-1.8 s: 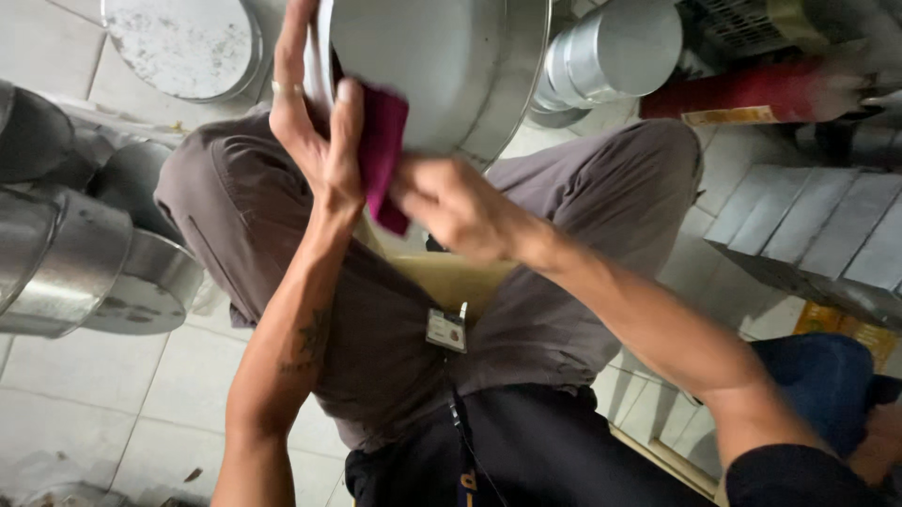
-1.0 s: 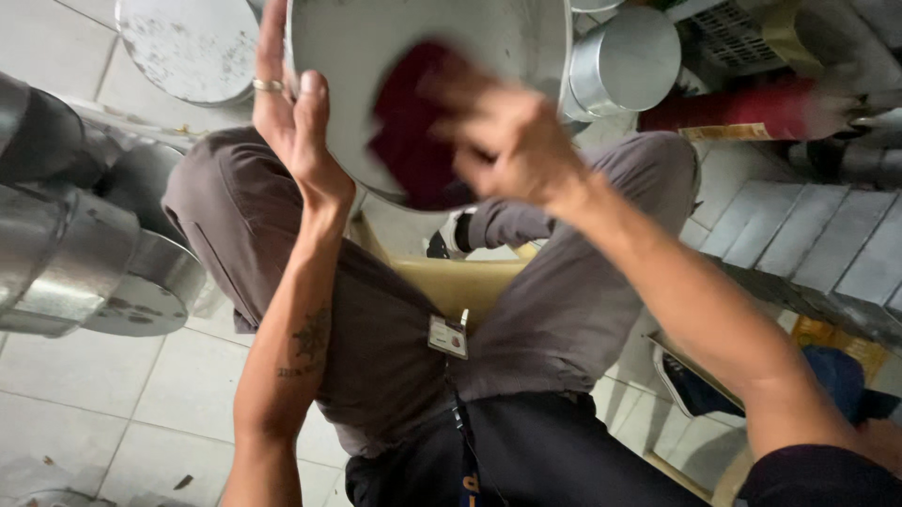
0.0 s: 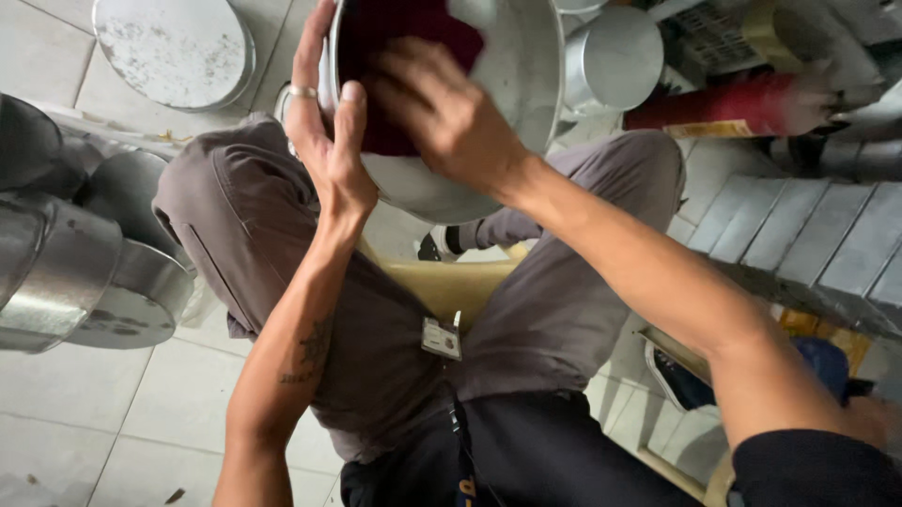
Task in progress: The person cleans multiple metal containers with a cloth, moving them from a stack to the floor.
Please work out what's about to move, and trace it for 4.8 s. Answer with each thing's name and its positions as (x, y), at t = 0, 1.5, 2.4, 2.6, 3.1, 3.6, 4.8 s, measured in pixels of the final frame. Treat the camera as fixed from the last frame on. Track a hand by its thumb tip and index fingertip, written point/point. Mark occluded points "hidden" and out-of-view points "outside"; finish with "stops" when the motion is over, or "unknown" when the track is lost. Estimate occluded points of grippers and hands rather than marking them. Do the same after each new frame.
round metal cake pan: (444, 92) (438, 79) (418, 108) (442, 118) (430, 139) (429, 144) (452, 137)
magenta cloth: (402, 70) (404, 223) (501, 180) (500, 186) (512, 153) (499, 149) (558, 87)
left hand: (352, 94)/(324, 17) (356, 111)/(308, 30) (299, 55)/(284, 3) (364, 72)/(363, 56) (372, 72)/(358, 108) (395, 109)/(376, 137) (421, 157)/(404, 175)
right hand: (403, 98)/(378, 80) (403, 234)/(384, 197) (506, 190)/(494, 194) (502, 189)/(501, 196) (513, 158)/(484, 133) (501, 141)/(478, 149) (624, 88)/(580, 69)

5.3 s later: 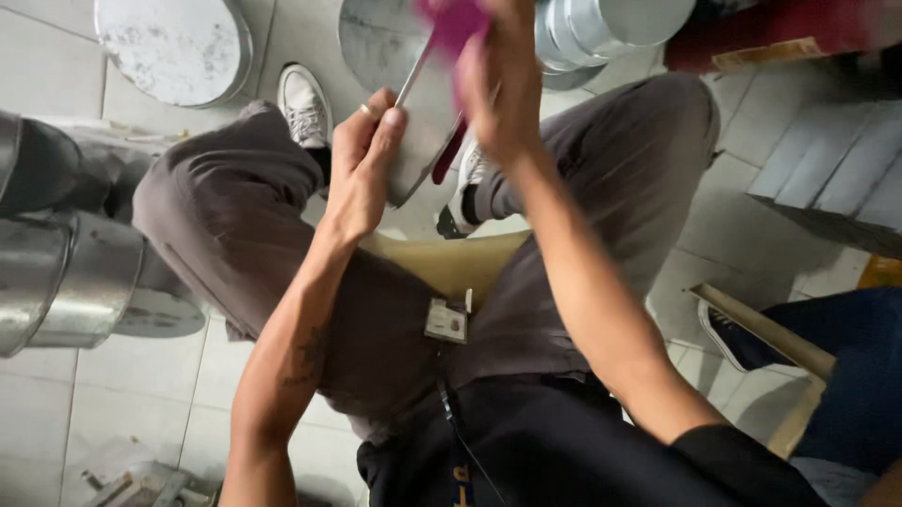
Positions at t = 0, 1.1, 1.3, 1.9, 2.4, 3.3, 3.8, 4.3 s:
round metal cake pan: (430, 106) (419, 112) (397, 89) (402, 75) (379, 75) (393, 95) (403, 106) (388, 121)
magenta cloth: (455, 39) (392, 70) (461, 67) (461, 54) (430, 38) (415, 4) (528, 64) (497, 119)
left hand: (396, 120)/(382, 151) (343, 138)/(349, 117) (324, 121)/(334, 144) (344, 134)/(347, 172) (308, 112)/(321, 145) (344, 127)/(350, 159) (282, 141)/(280, 175) (276, 116)/(272, 153)
right hand: (471, 65)/(460, 12) (386, 145)/(339, 110) outside outside (435, 54)/outside outside/(412, 1) outside/(494, 24) (496, 53)/(494, 109)

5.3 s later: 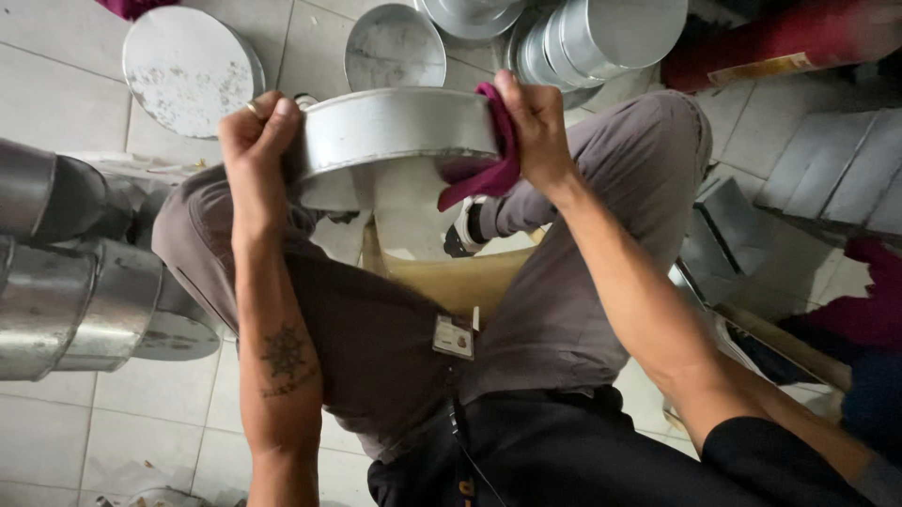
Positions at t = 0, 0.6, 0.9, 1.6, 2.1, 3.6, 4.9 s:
round metal cake pan: (399, 138) (409, 157) (403, 154) (422, 127) (431, 119) (400, 100) (407, 129)
magenta cloth: (493, 152) (456, 158) (489, 153) (609, 72) (520, 42) (597, 95) (397, 67)
left hand: (307, 114)/(307, 152) (394, 142)/(383, 175) (342, 141)/(321, 174) (388, 151)/(382, 166) (378, 145)/(374, 167) (363, 143)/(363, 159) (353, 155)/(356, 188)
right hand: (499, 94)/(488, 137) (446, 111)/(474, 151) (477, 100)/(475, 140) (627, 100)/(623, 75) (553, 53)/(533, 63) (552, 179)/(573, 109) (387, 165)/(360, 124)

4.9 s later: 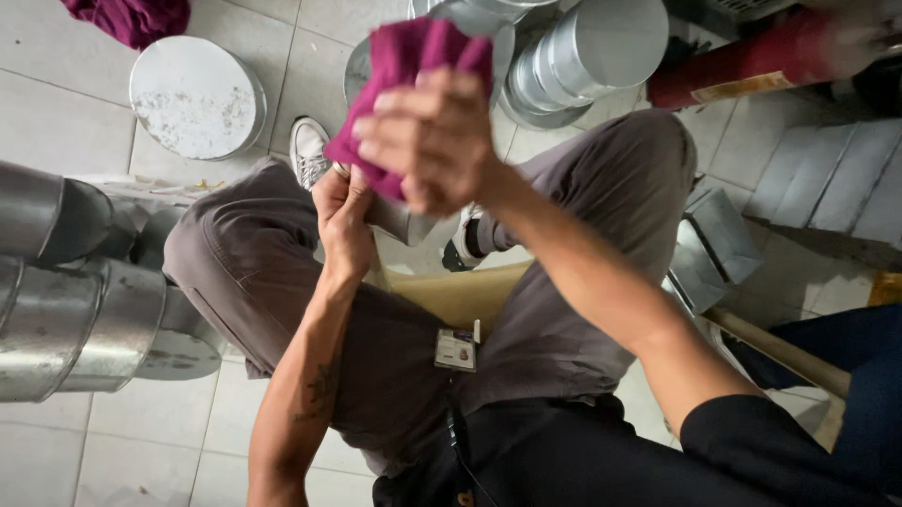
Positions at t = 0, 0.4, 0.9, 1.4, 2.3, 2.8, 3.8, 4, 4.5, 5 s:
round metal cake pan: (416, 148) (410, 140) (434, 106) (401, 143) (432, 119) (413, 150) (407, 122) (424, 119) (412, 142) (419, 133)
magenta cloth: (409, 92) (413, 38) (493, 83) (393, 76) (480, 107) (399, 101) (455, 45) (496, 52) (424, 99) (448, 53)
left hand: (365, 173)/(367, 204) (358, 173)/(362, 210) (365, 187)/(396, 167) (359, 158)/(362, 191) (362, 178)/(388, 164) (370, 165)/(366, 198) (340, 170)/(333, 209) (356, 179)/(356, 201) (366, 163)/(360, 202) (357, 162)/(355, 206)
right hand: (401, 181)/(373, 144) (459, 117)/(411, 76) outside (419, 135)/(394, 103) (527, 32)/(473, 35) (440, 147)/(400, 103) outside/(444, 4) outside/(466, 4) (451, 109)/(400, 74) (481, 74)/(439, 37)

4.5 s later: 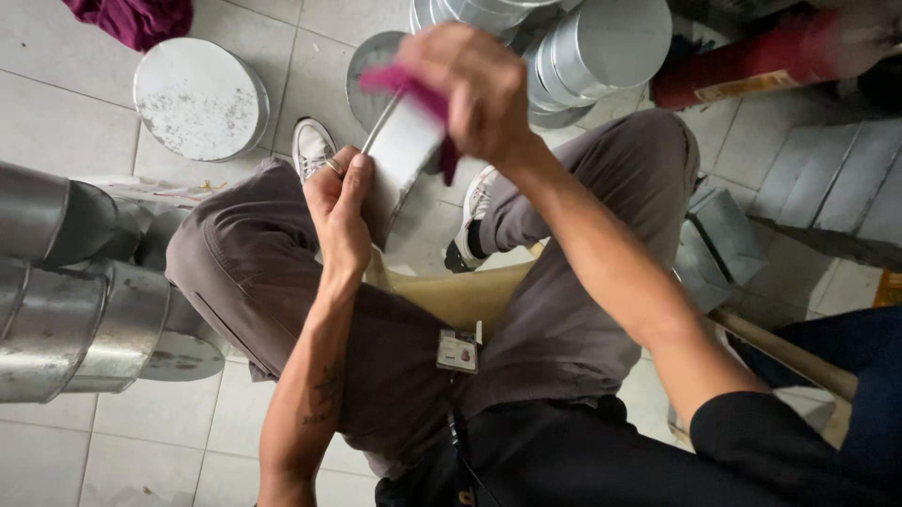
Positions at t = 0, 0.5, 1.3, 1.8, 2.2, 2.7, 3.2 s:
round metal cake pan: (411, 144) (418, 135) (429, 145) (420, 145) (420, 131) (427, 95) (406, 148)
magenta cloth: (423, 101) (447, 55) (463, 58) (441, 53) (457, 31) (478, 98) (418, 82)
left hand: (366, 166)/(361, 204) (357, 165)/(356, 209) (387, 147)/(386, 181) (367, 165)/(364, 207) (362, 170)/(355, 211) (356, 185)/(353, 221) (363, 155)/(368, 190)
right hand: (451, 111)/(399, 77) (480, 76)/(437, 39) (510, 45)/(468, 34) (476, 90)/(444, 61) (500, 66)/(458, 41) (526, 22)/(471, 37) (420, 153)/(401, 147)

